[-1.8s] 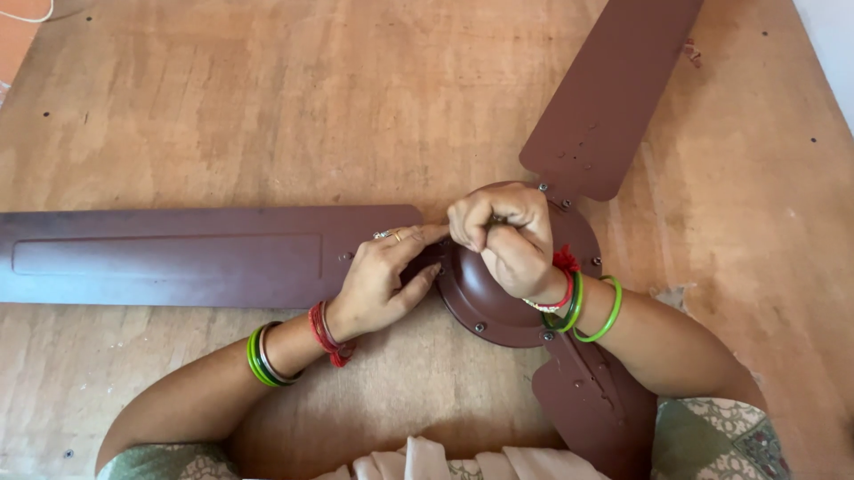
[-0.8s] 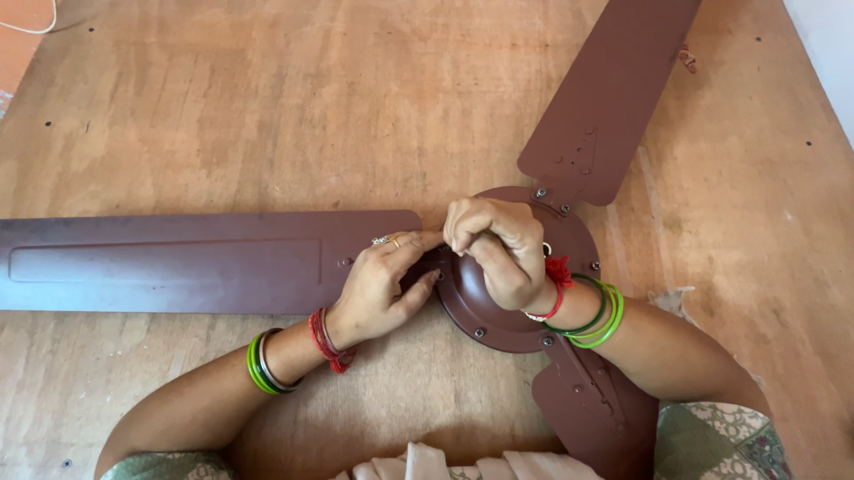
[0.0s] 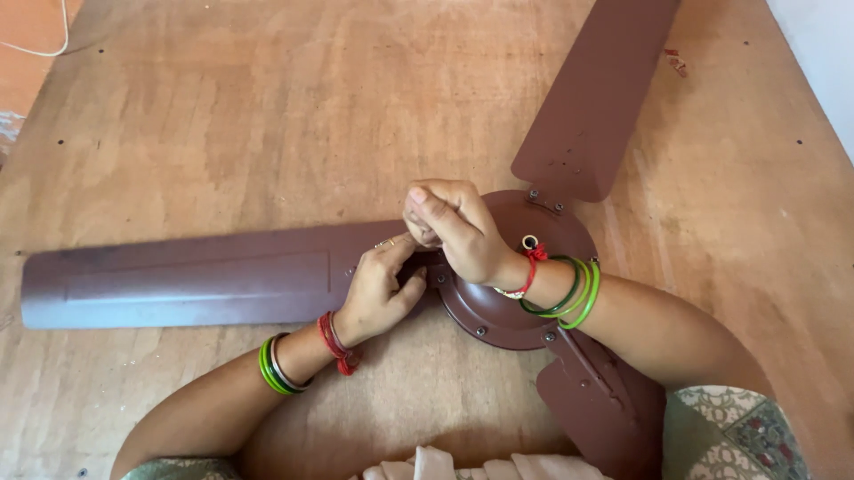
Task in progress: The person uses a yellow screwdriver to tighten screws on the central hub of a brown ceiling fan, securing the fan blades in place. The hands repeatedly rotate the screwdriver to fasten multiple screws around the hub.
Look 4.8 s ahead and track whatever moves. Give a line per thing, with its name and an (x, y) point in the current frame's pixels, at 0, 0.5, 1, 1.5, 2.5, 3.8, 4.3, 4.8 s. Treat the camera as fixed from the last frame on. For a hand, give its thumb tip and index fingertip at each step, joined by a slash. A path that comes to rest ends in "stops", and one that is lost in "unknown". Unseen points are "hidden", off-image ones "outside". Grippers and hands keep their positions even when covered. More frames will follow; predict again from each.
yellow screwdriver: hidden (423, 227) (327, 237) (414, 209) (434, 216) (423, 219) (425, 214) (427, 209)
left hand: (414, 276)/(428, 243) (414, 275)/(423, 251) (354, 292)/(352, 259) (413, 268)/(413, 216) (433, 240)/(439, 227) (436, 244)/(438, 230) (436, 244)/(438, 237) (434, 239)/(436, 230)
right hand: (420, 191)/(437, 227) (421, 234)/(407, 229) (320, 240)/(304, 228) (407, 203)/(396, 194) (431, 238)/(428, 221) (418, 215)/(418, 205) (445, 209)/(436, 227) (393, 213)/(406, 196)

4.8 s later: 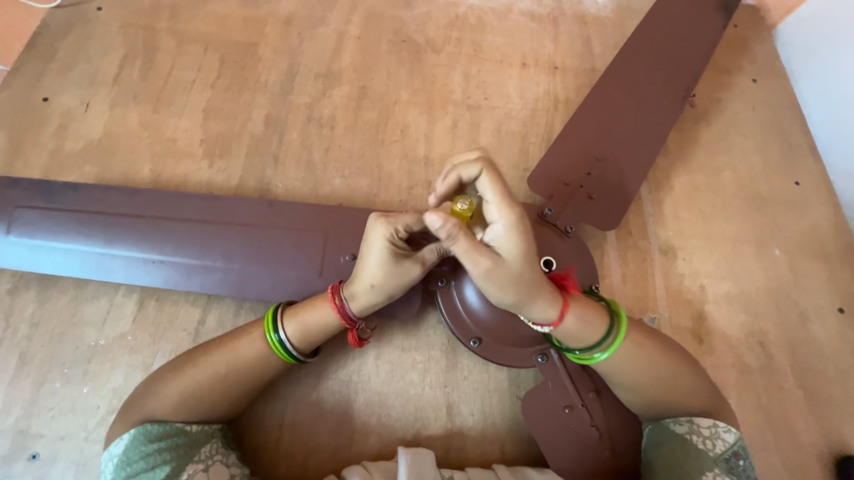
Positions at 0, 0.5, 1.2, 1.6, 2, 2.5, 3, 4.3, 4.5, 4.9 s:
yellow screwdriver: (462, 211) (456, 223) (451, 227) (452, 234) (449, 222) (454, 225) (450, 231) (452, 223) (450, 217) (450, 214)
right hand: (426, 212)/(441, 195) (448, 213)/(473, 203) (445, 212)/(452, 195) (444, 223)/(446, 208) (446, 239)/(449, 207) (437, 227)/(455, 199) (442, 217)/(445, 204) (450, 213)/(440, 199) (449, 231)/(448, 197) (437, 244)/(450, 193)

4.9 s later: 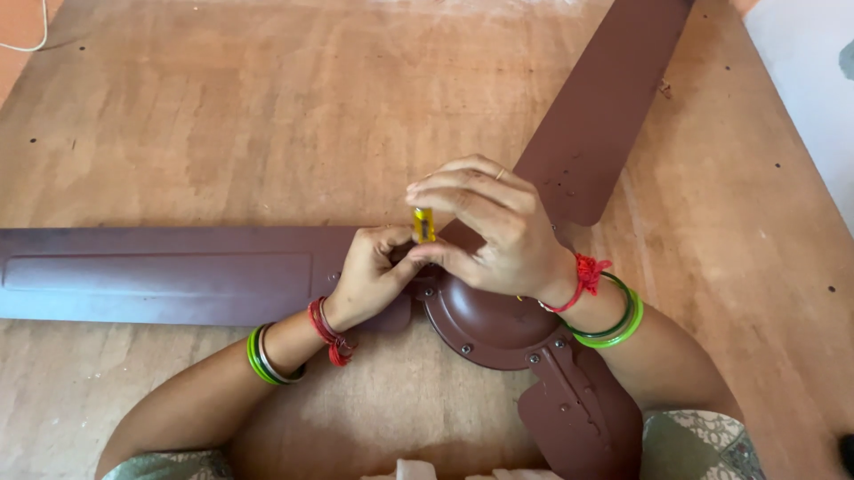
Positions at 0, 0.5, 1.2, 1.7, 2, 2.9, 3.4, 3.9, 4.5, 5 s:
left hand: (428, 249)/(433, 244) (433, 253)/(438, 246) (439, 259)/(437, 247) stops
right hand: (413, 255)/(421, 205) (434, 216)/(413, 200) (414, 237)/(428, 212) (415, 230)/(411, 210) (410, 253)/(412, 216) (417, 238)/(411, 210) (415, 240)/(411, 218) (422, 245)/(422, 219) (422, 228)/(435, 219) (416, 233)/(410, 213)

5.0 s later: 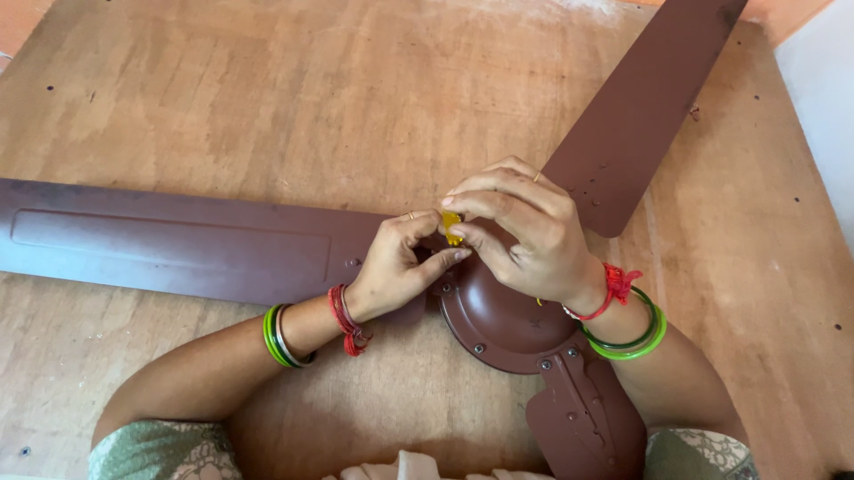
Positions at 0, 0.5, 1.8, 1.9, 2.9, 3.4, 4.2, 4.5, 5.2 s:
yellow screwdriver: (452, 228) (463, 220) (469, 250) (468, 252) (467, 253) (471, 254) (459, 274) (472, 263) (473, 258)
left hand: (462, 254)/(458, 236) (444, 260)/(463, 230) (451, 397)/(459, 385) (450, 396)/(457, 385) (461, 276)/(465, 265) (466, 281)/(466, 271) (468, 288)/(462, 270) (463, 284)/(465, 276) (465, 284)/(470, 280)
right hand: (451, 223)/(451, 202) (474, 209)/(472, 196) (475, 238)/(479, 221) (473, 242)/(475, 224) (459, 258)/(467, 227) (460, 264)/(480, 241) (467, 268)/(457, 263) (467, 282)/(462, 252) (463, 280)/(479, 245)

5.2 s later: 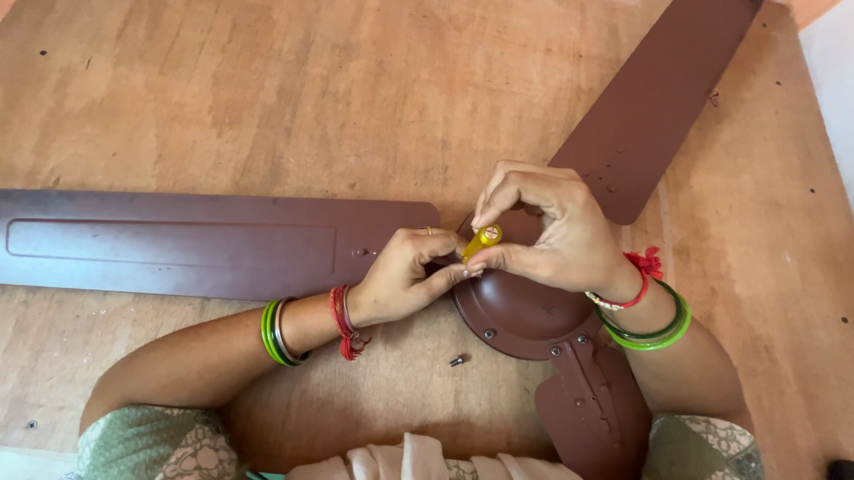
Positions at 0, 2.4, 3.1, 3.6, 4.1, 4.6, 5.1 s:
right hand: (469, 264)/(487, 229) (473, 266)/(492, 229) (474, 266)/(492, 230) (473, 264)/(491, 228) (474, 262)/(492, 225) (470, 267)/(486, 233) (476, 263)/(475, 244)

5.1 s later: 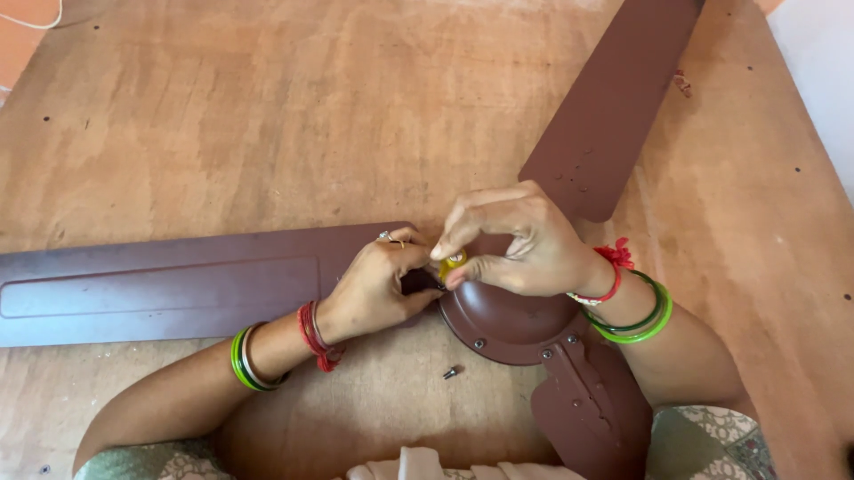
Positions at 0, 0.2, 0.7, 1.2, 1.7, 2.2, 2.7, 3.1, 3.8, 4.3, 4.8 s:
brown fan blade: (207, 287) (208, 296) (212, 299) (211, 303) (208, 256) (197, 257) (197, 270) stops
left hand: (435, 297)/(440, 275) (435, 295)/(437, 275) (427, 290)/(446, 263) (421, 245)/(408, 237) (434, 245)/(423, 237) (438, 252)/(431, 243) (441, 254)/(436, 235) (444, 255)/(437, 239) (443, 267)/(431, 246) stops
right hand: (449, 276)/(444, 257) (461, 268)/(443, 266) (446, 280)/(437, 253) (449, 281)/(446, 245) (444, 288)/(443, 252) (441, 280)/(440, 247) (441, 296)/(439, 251) (445, 275)/(449, 242) (446, 272)/(430, 240) (447, 285)/(441, 249) (453, 278)/(450, 247)

